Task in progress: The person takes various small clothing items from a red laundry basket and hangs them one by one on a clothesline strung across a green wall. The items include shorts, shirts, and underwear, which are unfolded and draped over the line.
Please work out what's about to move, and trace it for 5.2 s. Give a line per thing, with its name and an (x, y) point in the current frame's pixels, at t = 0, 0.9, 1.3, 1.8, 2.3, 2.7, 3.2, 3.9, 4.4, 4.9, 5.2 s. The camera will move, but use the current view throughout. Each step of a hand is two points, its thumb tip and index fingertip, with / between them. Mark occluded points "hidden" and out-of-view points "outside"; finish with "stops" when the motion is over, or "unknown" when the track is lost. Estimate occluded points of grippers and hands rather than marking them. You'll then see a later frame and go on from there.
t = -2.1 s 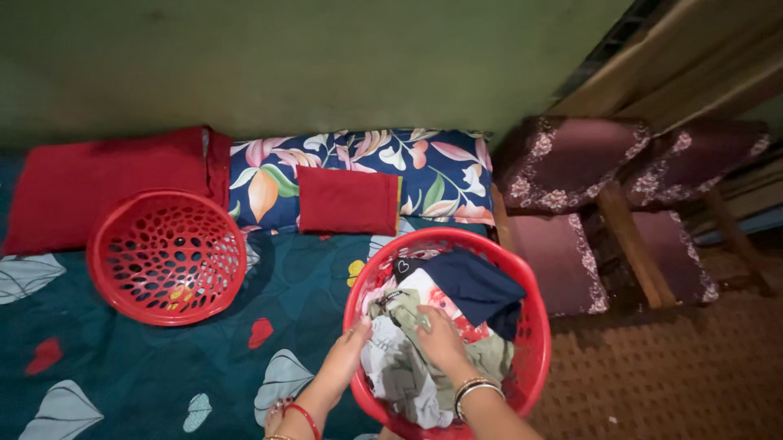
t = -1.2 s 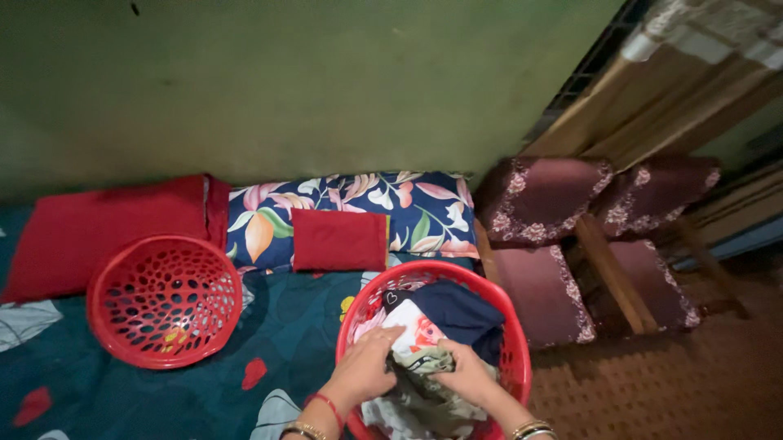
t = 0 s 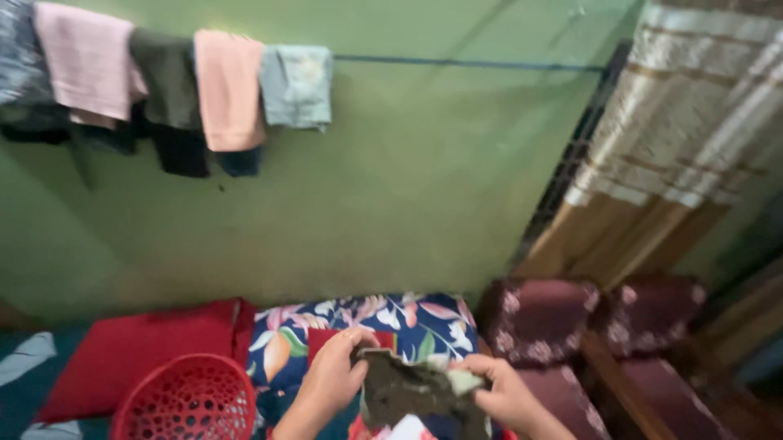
olive green bear-print shirt: (418, 394) (148, 395) (25, 393) (112, 290) (278, 187) (316, 166) (342, 112) (361, 67) (359, 65) (356, 80) (357, 90)
left hand: (362, 364)/(369, 347) (146, 368)/(154, 329) (82, 384)/(72, 314) (140, 234)/(140, 227) (289, 136)/(285, 132) (339, 109)/(334, 106) (340, 106)/(340, 67) (352, 95)/(337, 68) (358, 77)/(341, 55) (352, 80)/(332, 57) (350, 84)/(349, 64)
right hand: (473, 394)/(450, 376) (227, 373)/(203, 376) (139, 342)/(115, 334) (210, 276)/(184, 244) (310, 180)/(313, 179) (340, 167)/(335, 167) (366, 92)/(362, 78) (386, 13)/(387, 4) (391, 17)/(387, 8) (366, 35)/(372, 24) (358, 70)/(366, 63)

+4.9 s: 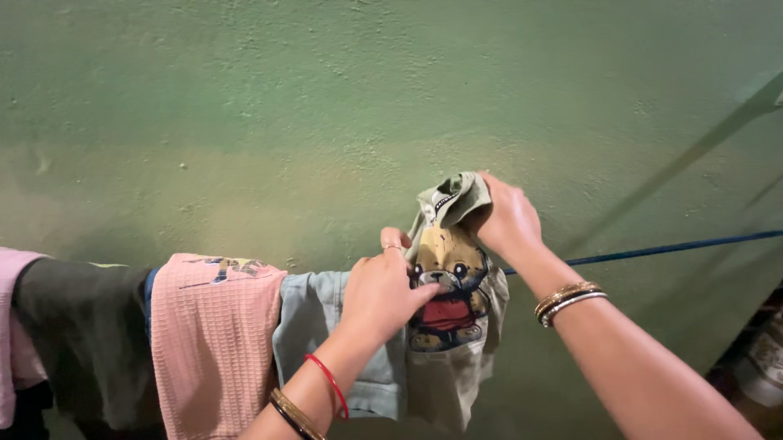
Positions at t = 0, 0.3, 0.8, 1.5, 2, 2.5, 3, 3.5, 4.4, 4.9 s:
olive green bear-print shirt: (450, 293) (450, 306) (451, 330) (458, 296) (458, 296) (463, 313) stops
left hand: (440, 286)/(402, 244) (435, 292)/(431, 252) (418, 315)/(414, 276) (442, 338)/(457, 289) (433, 353)/(451, 307) (438, 406)/(448, 353) outside outside outside outside
right hand: (459, 202)/(467, 182) (442, 251)/(451, 233) (430, 262)/(438, 274) (440, 333)/(451, 283) (437, 357)/(454, 303) (447, 402)/(458, 346) outside/(524, 439) outside outside outside

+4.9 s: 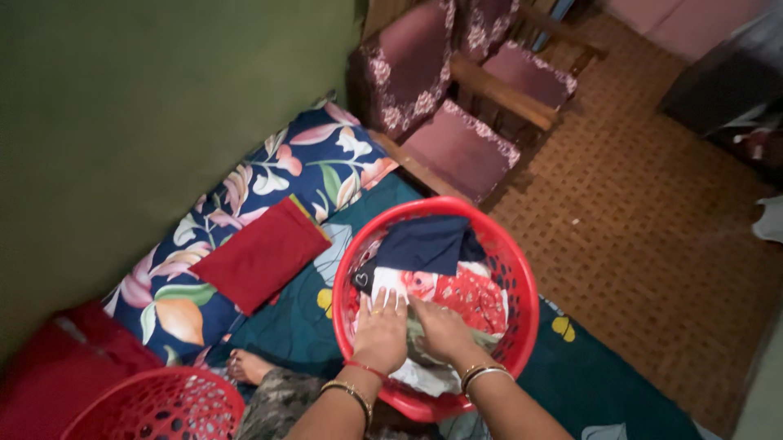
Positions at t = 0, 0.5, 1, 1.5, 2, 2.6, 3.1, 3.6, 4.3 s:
olive green shorts: (420, 342) (417, 351) (391, 296) (160, 243) outside hidden outside outside outside
left hand: (400, 329)/(399, 296) (390, 334)/(392, 296) (405, 296)/(396, 262) (259, 187)/(241, 126) outside unknown
right hand: (419, 339)/(412, 294) (416, 336)/(414, 312) (427, 271)/(416, 247) (304, 168)/(301, 141) outside unknown

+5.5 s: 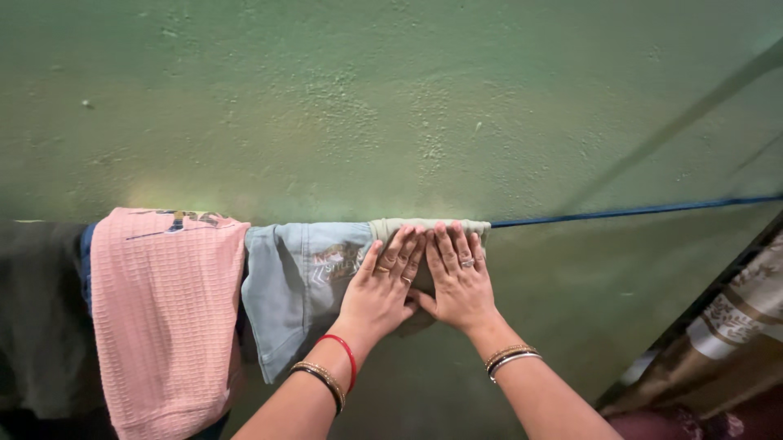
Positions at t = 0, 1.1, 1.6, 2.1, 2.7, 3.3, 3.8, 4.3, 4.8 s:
left hand: (413, 294)/(421, 237) (366, 386)/(385, 336) (395, 426)/(411, 372) outside outside outside outside outside outside
right hand: (410, 290)/(431, 232) (393, 388)/(411, 332) outside/(417, 383) outside outside outside outside outside outside

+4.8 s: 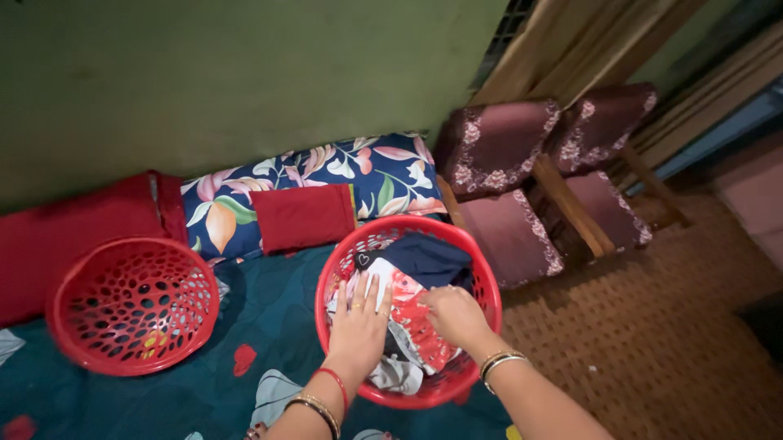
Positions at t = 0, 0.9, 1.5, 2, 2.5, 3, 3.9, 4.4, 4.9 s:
red and white floral garment: (414, 315) (415, 302) (413, 295) (402, 296) (387, 292) (350, 308) (350, 308) (350, 308) hidden
white vest with yellow trim: hidden (426, 307) (452, 296) (406, 310) (395, 299) (405, 314) (283, 261) (156, 205) (142, 132)
left hand: (377, 321)/(387, 285) (374, 334)/(380, 297) (373, 338)/(376, 302) (373, 348)/(353, 292) (363, 305)/(360, 298) (417, 276)/(408, 271) (250, 188)/(246, 207) (86, 136)/(77, 121) (65, 62)/(83, 67)
right hand: (431, 314)/(422, 303) (451, 317)/(442, 305) (428, 322)/(424, 316) (436, 315)/(423, 299) (423, 317)/(421, 290) (427, 317)/(439, 308) (300, 233)/(297, 242) (121, 102)/(142, 111) (114, 37)/(138, 50)

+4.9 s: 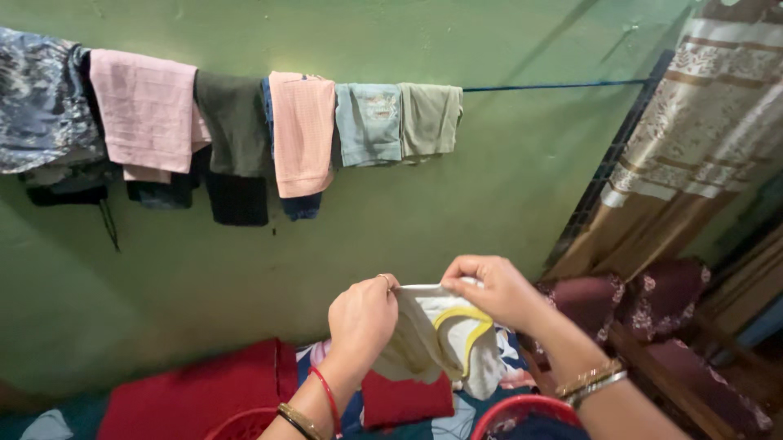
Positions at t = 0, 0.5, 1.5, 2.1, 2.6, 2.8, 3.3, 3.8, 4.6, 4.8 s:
white vest with yellow trim: (443, 336) (438, 266) (487, 144) (486, 105) (466, 109) (466, 126) (464, 130) (464, 126) (468, 124) (460, 129)
left hand: (389, 289)/(395, 291) (432, 249)/(449, 229) (445, 135)/(472, 110) (453, 121)/(453, 81) (454, 107)/(439, 107) (455, 103)/(441, 113) (450, 116)/(436, 108) (454, 110)/(444, 105) (455, 120)/(443, 109) (455, 122)/(442, 112)
right hand: (447, 285)/(449, 288) (476, 263)/(462, 277) (476, 149)/(492, 132) (477, 122)/(502, 98) (476, 93)/(488, 80) (464, 96)/(472, 104) (461, 98)/(466, 105) (486, 86)/(488, 85) (477, 92)/(483, 92) (461, 105)/(464, 108)

